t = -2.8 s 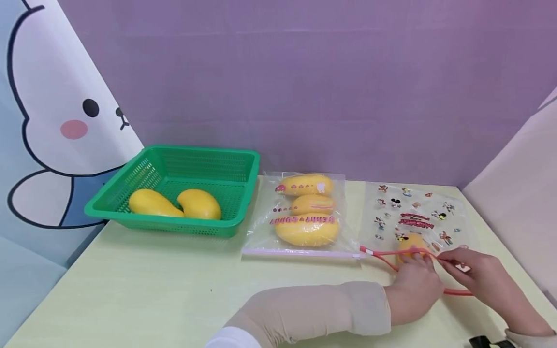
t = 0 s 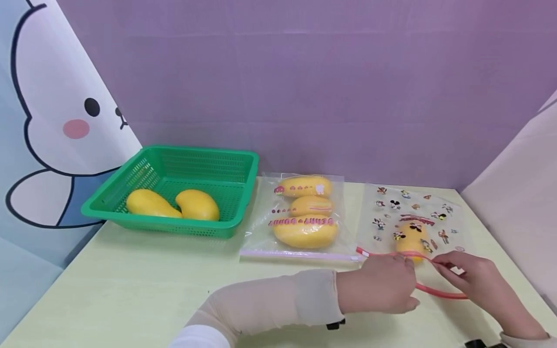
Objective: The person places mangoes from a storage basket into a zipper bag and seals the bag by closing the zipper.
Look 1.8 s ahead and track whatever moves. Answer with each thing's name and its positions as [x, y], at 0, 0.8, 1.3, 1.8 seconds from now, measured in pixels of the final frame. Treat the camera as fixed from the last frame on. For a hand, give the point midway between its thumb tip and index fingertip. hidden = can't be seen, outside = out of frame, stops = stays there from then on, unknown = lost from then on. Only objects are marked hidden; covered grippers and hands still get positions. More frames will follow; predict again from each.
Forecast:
left hand: [416, 284] [316, 195] [238, 166] unknown

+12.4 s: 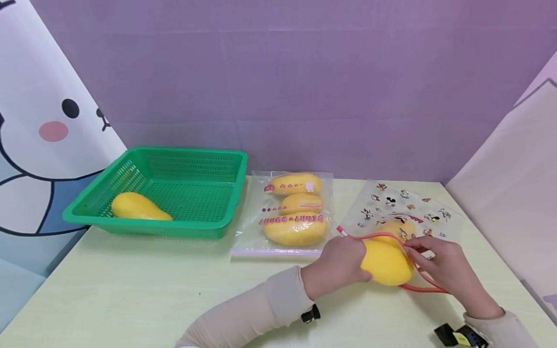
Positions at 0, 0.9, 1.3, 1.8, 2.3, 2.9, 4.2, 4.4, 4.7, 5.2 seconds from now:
plump yellow mango: [384, 260] [388, 257] [390, 258] [392, 257] [393, 257] [393, 256] [397, 247] [398, 245] [399, 243] [401, 239]
left hand: [362, 274] [370, 269] [374, 268] [379, 271] [378, 267] [379, 260] [384, 252] [383, 248] [382, 246] [383, 253]

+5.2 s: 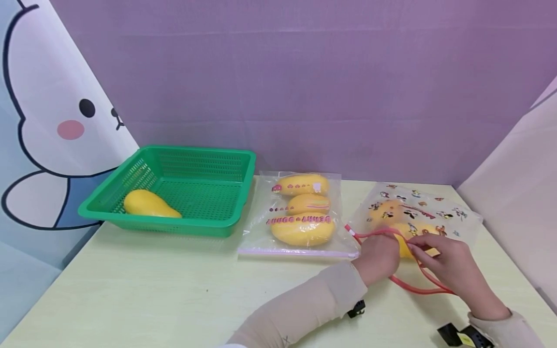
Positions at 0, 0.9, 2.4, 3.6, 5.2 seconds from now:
left hand: [392, 255] [396, 256] [355, 246] [240, 196] [166, 166]

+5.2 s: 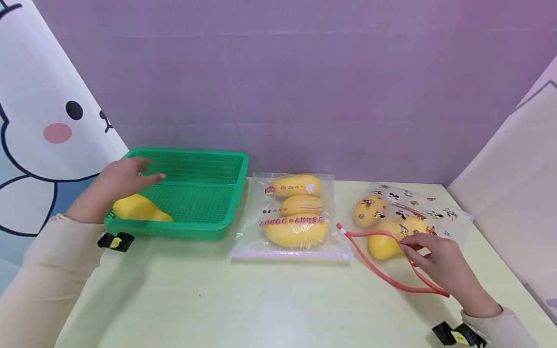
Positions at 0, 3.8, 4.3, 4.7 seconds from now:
tapered yellow mango: [139, 209] hidden hidden [157, 194]

